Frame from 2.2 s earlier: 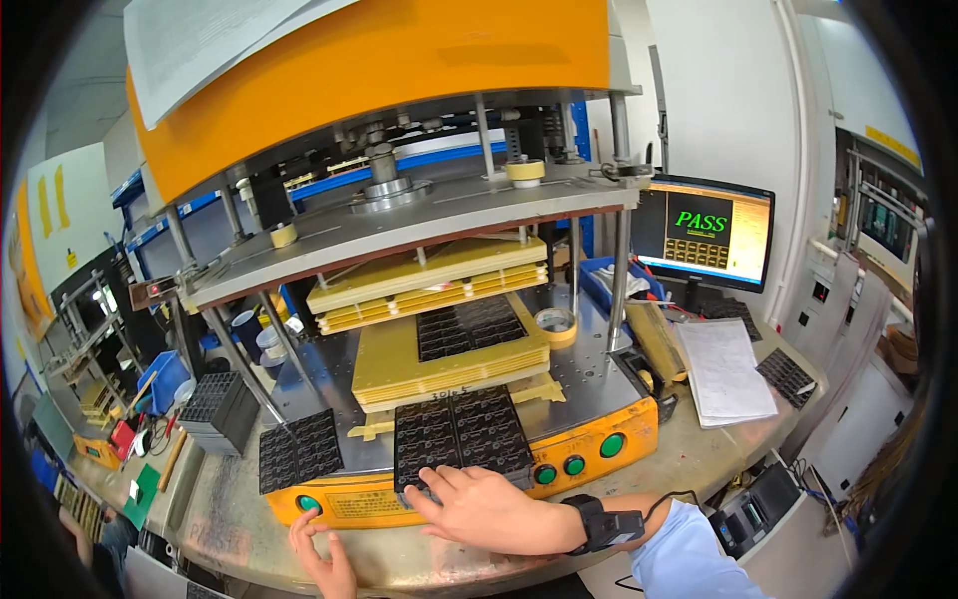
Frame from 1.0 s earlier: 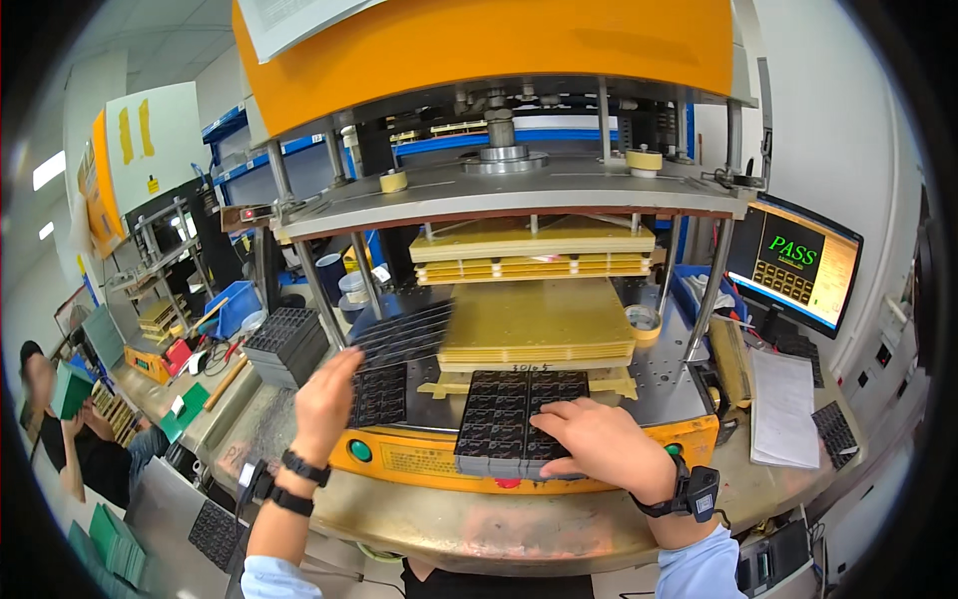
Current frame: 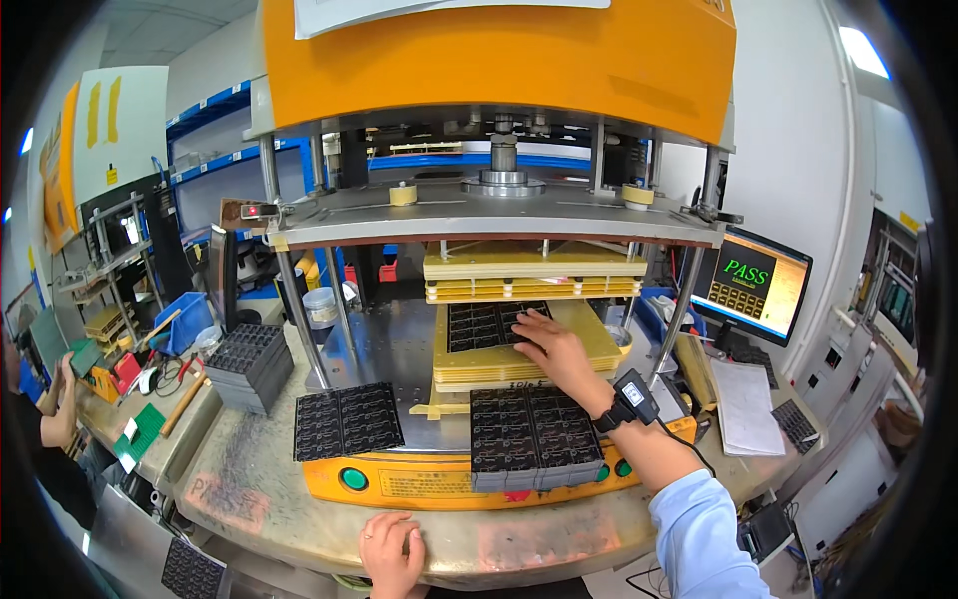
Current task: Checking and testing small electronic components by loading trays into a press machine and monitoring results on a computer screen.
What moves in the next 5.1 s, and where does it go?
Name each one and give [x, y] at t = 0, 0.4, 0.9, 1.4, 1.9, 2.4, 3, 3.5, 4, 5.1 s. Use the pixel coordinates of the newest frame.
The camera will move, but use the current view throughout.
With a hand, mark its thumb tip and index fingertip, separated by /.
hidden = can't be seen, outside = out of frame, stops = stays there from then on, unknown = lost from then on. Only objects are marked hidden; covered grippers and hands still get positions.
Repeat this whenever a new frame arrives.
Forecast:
black circuit board panel: [497, 325] [497, 325] [497, 325] [504, 336] [504, 336] [504, 336] [504, 336] [504, 336] [497, 327] [549, 321]
left hand: [415, 531]/[412, 522] [417, 533]/[414, 523] [416, 532]/[414, 524] [402, 525]/[389, 513] [392, 517]/[377, 504] [385, 516]/[366, 509] [376, 516]/[373, 515] [382, 521]/[378, 516] [389, 523]/[386, 517] [392, 523]/[393, 519]

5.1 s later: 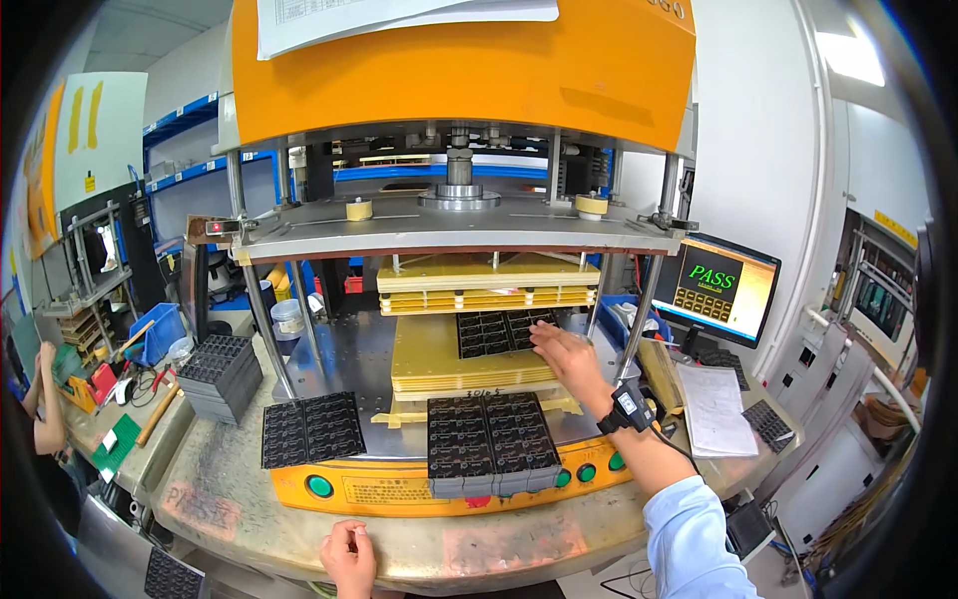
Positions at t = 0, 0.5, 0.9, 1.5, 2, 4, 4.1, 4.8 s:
left hand: [359, 530]/[360, 526] [359, 529]/[360, 526] [359, 529]/[362, 527] [364, 527]/[343, 509] [338, 520]/[336, 513] unknown
right hand: [538, 351]/[537, 341] [537, 351]/[535, 340] [537, 354]/[534, 343] [469, 495]/[468, 467] [478, 486]/[479, 475] outside/[558, 593] outside/[569, 588] [586, 596]/[582, 573]

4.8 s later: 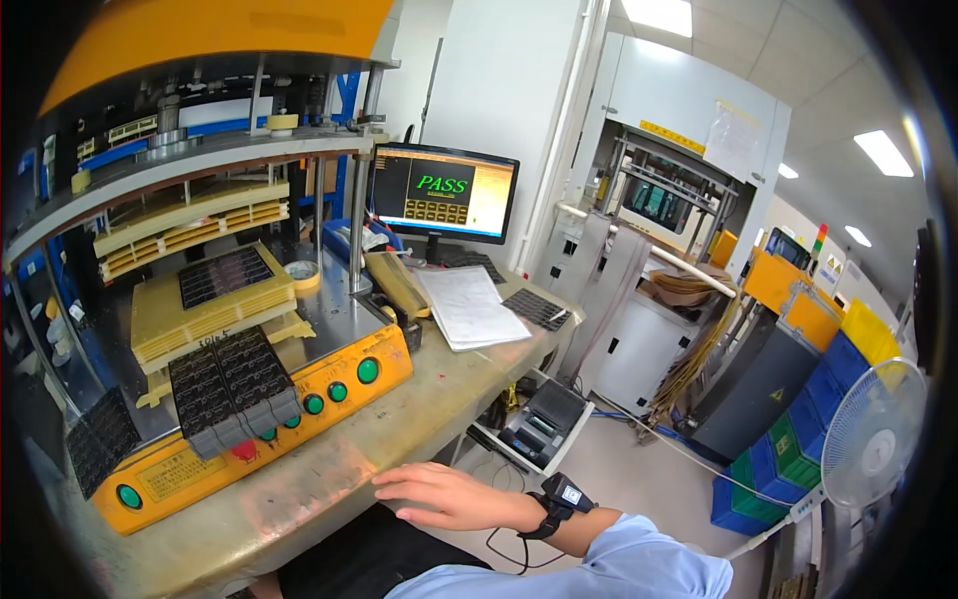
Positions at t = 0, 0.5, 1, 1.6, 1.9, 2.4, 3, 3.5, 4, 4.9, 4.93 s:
black circuit board panel: [225, 276] [225, 276] [225, 276] [225, 276] [225, 276] [225, 276] [222, 273] [204, 263] [181, 286] stops
right hand: [403, 518]/[383, 495] [379, 521]/[356, 498] [330, 541]/[304, 523] [295, 459]/[273, 433] [244, 416]/[232, 389] [265, 322]/[262, 306] [310, 573]/[292, 557] [330, 578]/[312, 562] [326, 578]/[311, 562] [328, 577]/[302, 568] [329, 577]/[302, 568]

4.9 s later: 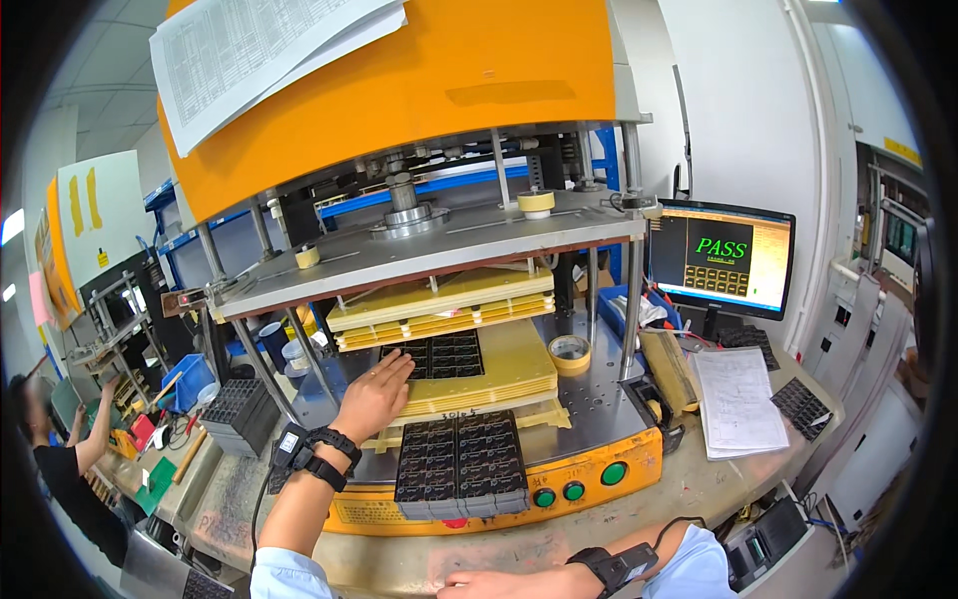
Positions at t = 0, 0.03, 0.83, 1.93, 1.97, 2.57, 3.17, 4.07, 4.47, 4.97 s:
black circuit board panel: [433, 356] [432, 357] [429, 360] hidden hidden hidden hidden [438, 356] [384, 367] [309, 457]
black circuit board panel: [460, 457] [460, 457] [460, 457] [460, 457] [460, 457] [460, 457] [460, 457] [460, 457] [457, 455] [452, 371]
left hand: [404, 387]/[408, 365] [406, 389]/[409, 366] [392, 409]/[394, 386] [349, 543]/[335, 533] [348, 543]/[334, 534] [337, 539]/[324, 534] [335, 541]/[332, 541] [423, 374]/[416, 351] [352, 401]/[362, 378] [364, 547]/[357, 527]
right hand: outside outside outside [461, 533]/[455, 502] [460, 532]/[453, 502] [445, 530]/[440, 499] [449, 531]/[441, 503] [493, 502]/[477, 478] [502, 484]/[485, 466] [496, 396]/[490, 379]

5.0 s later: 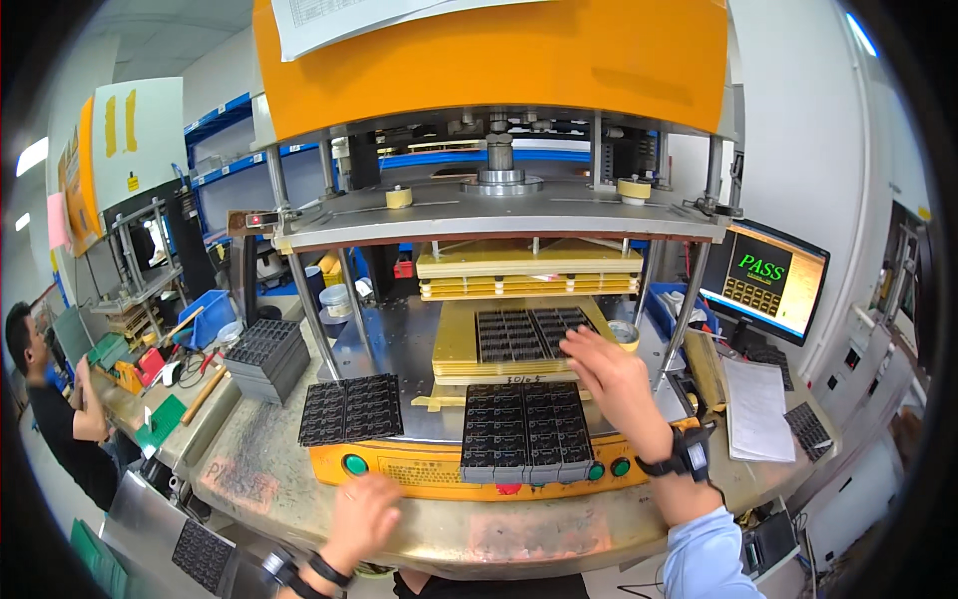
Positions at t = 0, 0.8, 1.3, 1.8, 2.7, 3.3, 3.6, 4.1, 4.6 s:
black circuit board panel: [534, 334] [500, 318] stops
left hand: [398, 509]/[394, 486] [402, 513]/[403, 509] [399, 514]/[400, 509] [387, 505]/[374, 491] [373, 500]/[358, 493] [352, 502]/[357, 499] [356, 500]/[359, 500] [366, 503]/[364, 510] [381, 501]/[366, 491]
right hand: [571, 365]/[567, 347] [524, 337]/[523, 322] [524, 345]/[522, 334] [498, 463]/[503, 441] [487, 483]/[494, 464] [492, 487]/[508, 473] [539, 446]/[541, 420] [591, 387]/[603, 331] [515, 483]/[518, 457]

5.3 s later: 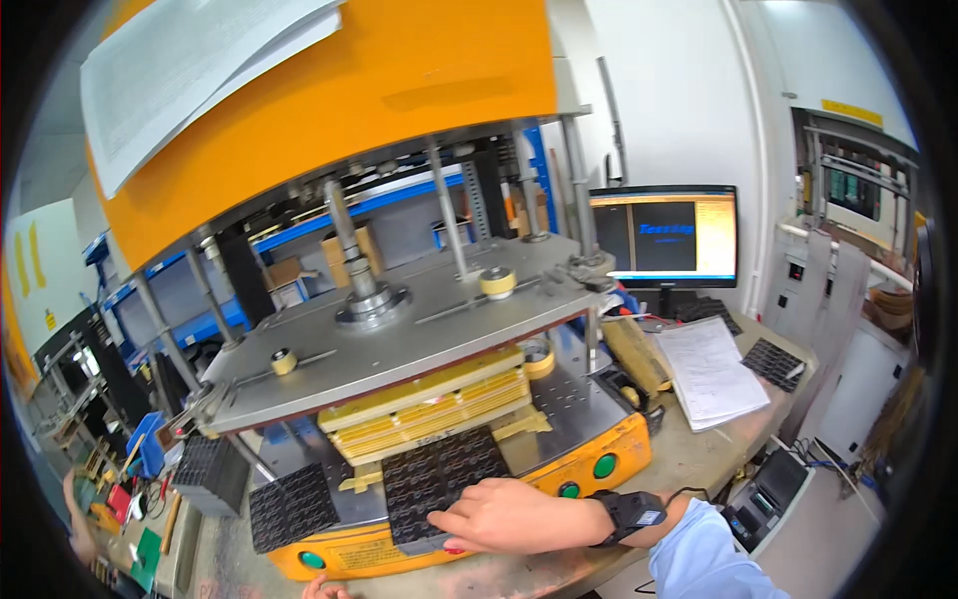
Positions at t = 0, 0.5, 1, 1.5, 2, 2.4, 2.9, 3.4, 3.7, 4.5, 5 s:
black circuit board panel: [389, 389] [389, 389] [389, 389] [389, 389] [384, 378] [435, 371] [440, 370] [437, 370] [438, 370] [436, 373] [427, 376]
left hand: [343, 590]/[336, 588] [340, 590]/[338, 592] [330, 595]/[340, 598] [347, 592]/outside [352, 593]/outside [352, 593]/outside [350, 591]/[355, 597] [350, 590]/[355, 596] [349, 590]/[356, 598] [350, 591]/outside [351, 587]/[344, 587]
right hand: [449, 543]/[459, 522] [441, 543]/[435, 518] [442, 543]/[439, 519] [435, 464]/[425, 440] [424, 386]/[419, 377] [479, 377]/[470, 368] [487, 380]/[479, 370] [484, 376]/[476, 368] [484, 376]/[478, 366] [482, 377]/[475, 368] [451, 526]/[448, 505]

